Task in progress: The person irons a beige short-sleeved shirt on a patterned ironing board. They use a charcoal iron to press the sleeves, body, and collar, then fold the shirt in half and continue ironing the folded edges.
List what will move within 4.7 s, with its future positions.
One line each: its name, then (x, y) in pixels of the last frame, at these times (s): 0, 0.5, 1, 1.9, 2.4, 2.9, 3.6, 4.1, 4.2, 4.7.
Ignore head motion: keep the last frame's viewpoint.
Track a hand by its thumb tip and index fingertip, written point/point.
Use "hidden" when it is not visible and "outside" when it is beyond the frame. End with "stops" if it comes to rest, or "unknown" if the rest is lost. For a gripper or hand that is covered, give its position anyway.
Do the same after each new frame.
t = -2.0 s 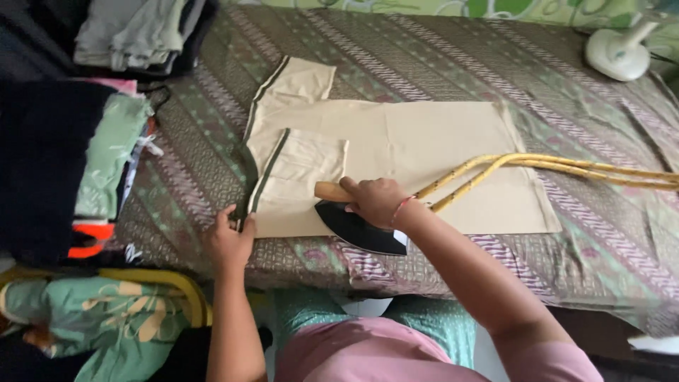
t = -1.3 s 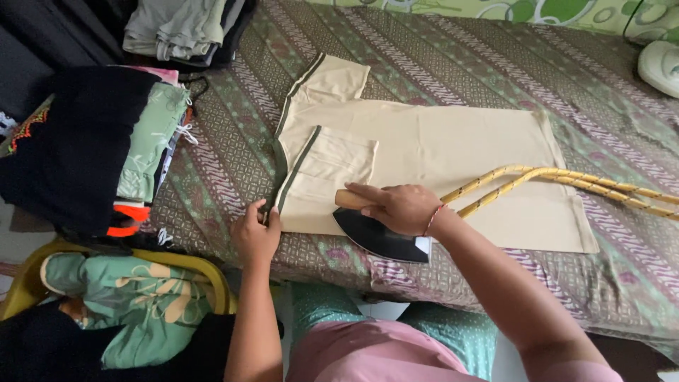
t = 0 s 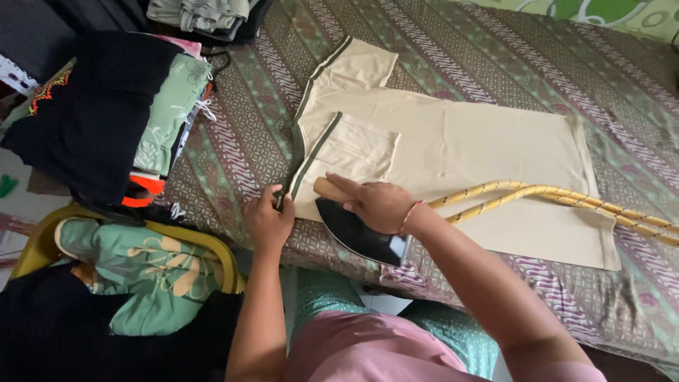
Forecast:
black iron with wooden handle and yellow hoses: (364, 221) (349, 218) (338, 217) (326, 207) (325, 212) (334, 222) (330, 217) (355, 226) (361, 226) (346, 201)
left hand: (286, 198)/(280, 189) (285, 201)/(279, 189) (285, 199)/(280, 189) (280, 209)/(278, 197) (278, 208)/(274, 196) (265, 204)/(259, 188) (242, 193)/(240, 181) (272, 196)/(265, 192) (288, 199)/(276, 199) (290, 189)/(277, 190)
right hand: (349, 207)/(331, 176) (332, 204)/(318, 170) (323, 197)/(313, 163) (311, 182)/(301, 151) (308, 192)/(296, 161) (316, 207)/(297, 175) (309, 205)/(288, 174) (333, 209)/(323, 184) (340, 205)/(331, 178) (327, 177)/(317, 146)

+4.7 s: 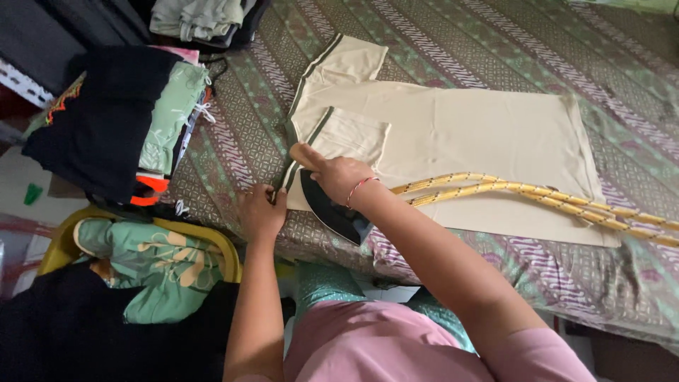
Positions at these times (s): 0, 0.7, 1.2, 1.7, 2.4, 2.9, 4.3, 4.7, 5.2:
black iron with wooden handle and yellow hoses: (336, 199) (415, 216) (413, 213) (447, 211) (470, 206) (507, 213) (572, 213) (534, 242) (610, 208)
left hand: (282, 190)/(270, 193) (296, 185)/(277, 191) (295, 185)/(284, 196) (298, 183)/(287, 192) (387, 200)/(379, 179) stops
right hand: (316, 177)/(305, 147) (406, 202)/(390, 169) (404, 201)/(399, 172) (432, 195)/(430, 166) (464, 192)/(459, 168) (509, 201)/(501, 174) (588, 200)/(579, 182) (545, 229)/(536, 212) (634, 182)/(634, 177)

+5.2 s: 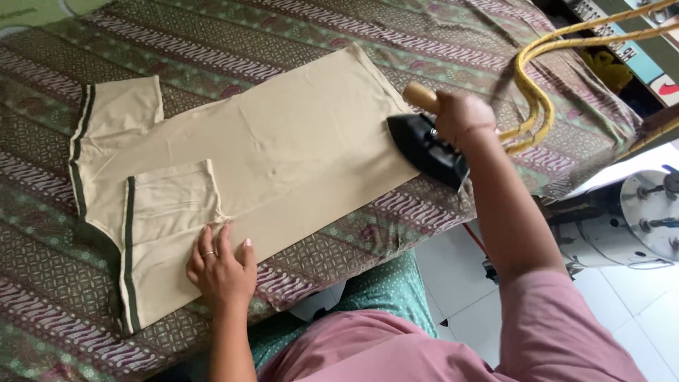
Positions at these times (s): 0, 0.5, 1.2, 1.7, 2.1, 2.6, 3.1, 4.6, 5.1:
black iron with wooden handle and yellow hoses: (433, 143) (425, 138) (391, 166) (390, 147) (390, 124) (393, 179) (322, 212) (345, 204) (356, 196)
beige short-sleeved shirt: (257, 168) (257, 168) (257, 168) (257, 168) (257, 168) (257, 168) (257, 168) (257, 168) (289, 175)
left hand: (248, 245)/(227, 225) (258, 241)/(224, 226) (260, 242)/(225, 226) (263, 243)/(230, 225) (247, 253)/(214, 234) (229, 258)/(192, 242) (157, 288)/(120, 283) (155, 269)/(136, 256) (164, 195)/(154, 196)
right hand: (437, 114)/(436, 108) (424, 112)/(426, 111) (385, 150)/(385, 143) (383, 122)/(386, 120) (387, 93)/(388, 87) (385, 179)/(376, 158) (299, 223)/(290, 199) (309, 210)/(281, 175) (228, 184)/(221, 157)

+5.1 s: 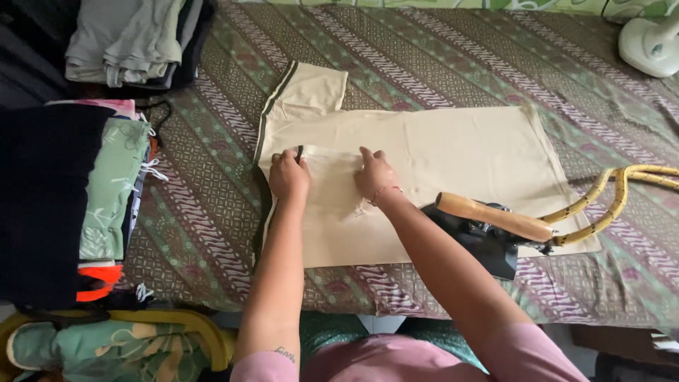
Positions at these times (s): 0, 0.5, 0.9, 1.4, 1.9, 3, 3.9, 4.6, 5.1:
black iron with wooden handle and yellow hoses: (477, 232) (477, 232) (477, 232) (466, 232) (372, 185) (335, 176) (318, 192) (335, 182) (311, 197)
left hand: (303, 161)/(295, 159) (303, 160)/(291, 157) (309, 171)/(295, 153) (341, 248)/(312, 220) (340, 247)/(308, 223) (268, 238)/(253, 238) (261, 238)/(252, 239) (278, 245)/(276, 244) (271, 248)/(270, 242)
right hand: (359, 173)/(362, 147) (355, 168)/(360, 150) (358, 182)/(359, 150) (472, 218)/(470, 202) (374, 167)/(364, 148) (328, 156)/(321, 152) (308, 180)/(301, 171) (324, 165)/(319, 160) (301, 181)/(292, 175)

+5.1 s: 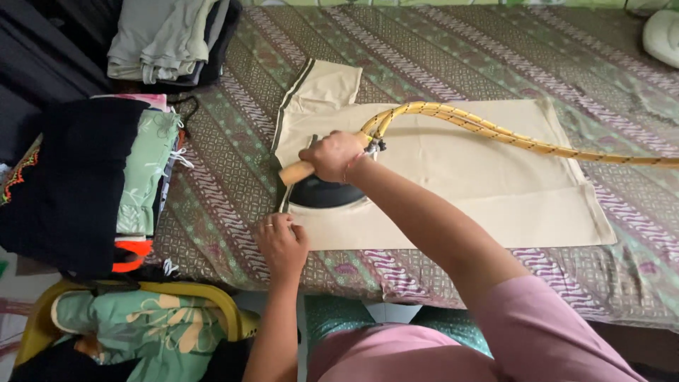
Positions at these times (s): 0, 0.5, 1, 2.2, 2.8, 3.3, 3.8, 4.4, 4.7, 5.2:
black iron with wooden handle and yellow hoses: (329, 183) (332, 186) (332, 166) (340, 166) (335, 165) (383, 139) (455, 133) (469, 132) stops
left hand: (291, 227)/(291, 220) (286, 229)/(287, 220) (312, 236)/(306, 223) (312, 230)/(304, 217) (312, 227)/(304, 219) (311, 227)/(304, 220) (311, 227)/(304, 219) (345, 221)/(337, 207) (300, 200)/(315, 198) (292, 183)/(299, 189)
right hand: (320, 167)/(311, 161) (321, 166)/(314, 162) (324, 147)/(324, 145) (334, 151)/(325, 143) (321, 140)/(316, 139) (375, 102)/(376, 107) (464, 99)/(463, 91) (365, 148)/(370, 138) (353, 167)/(354, 159) (366, 226)/(363, 209)

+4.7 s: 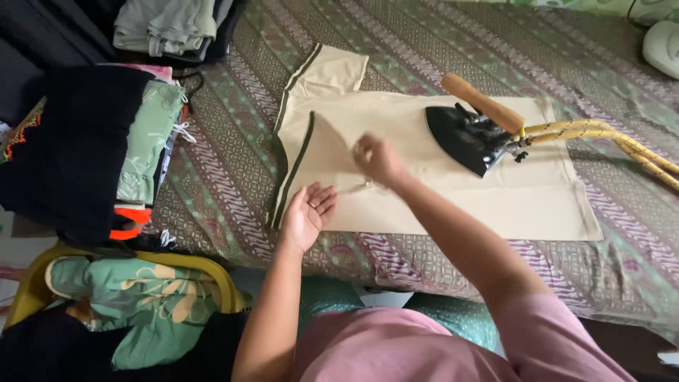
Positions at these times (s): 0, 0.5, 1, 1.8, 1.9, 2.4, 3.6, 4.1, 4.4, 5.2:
black iron with wooden handle and yellow hoses: (473, 131) (473, 131) (473, 131) (473, 131) (473, 131) (473, 131) (372, 177) (329, 180) (338, 190) (346, 202)
left hand: (302, 183)/(316, 183) (295, 167)/(300, 174) (304, 159)/(292, 154) (346, 195)/(329, 172) (345, 191)/(323, 170) (357, 199)/(336, 171) (298, 203)/(290, 190) (292, 206)/(282, 207) (292, 207)/(282, 213) (291, 207)/(282, 213)
right hand: (357, 155)/(358, 147) (366, 214)/(364, 197) (372, 193)/(364, 181) (350, 212)/(350, 180) (349, 212)/(355, 175) (385, 177)/(403, 135) (390, 156)/(388, 144) (329, 156)/(314, 123) (340, 168)/(319, 134) (352, 178)/(328, 149)

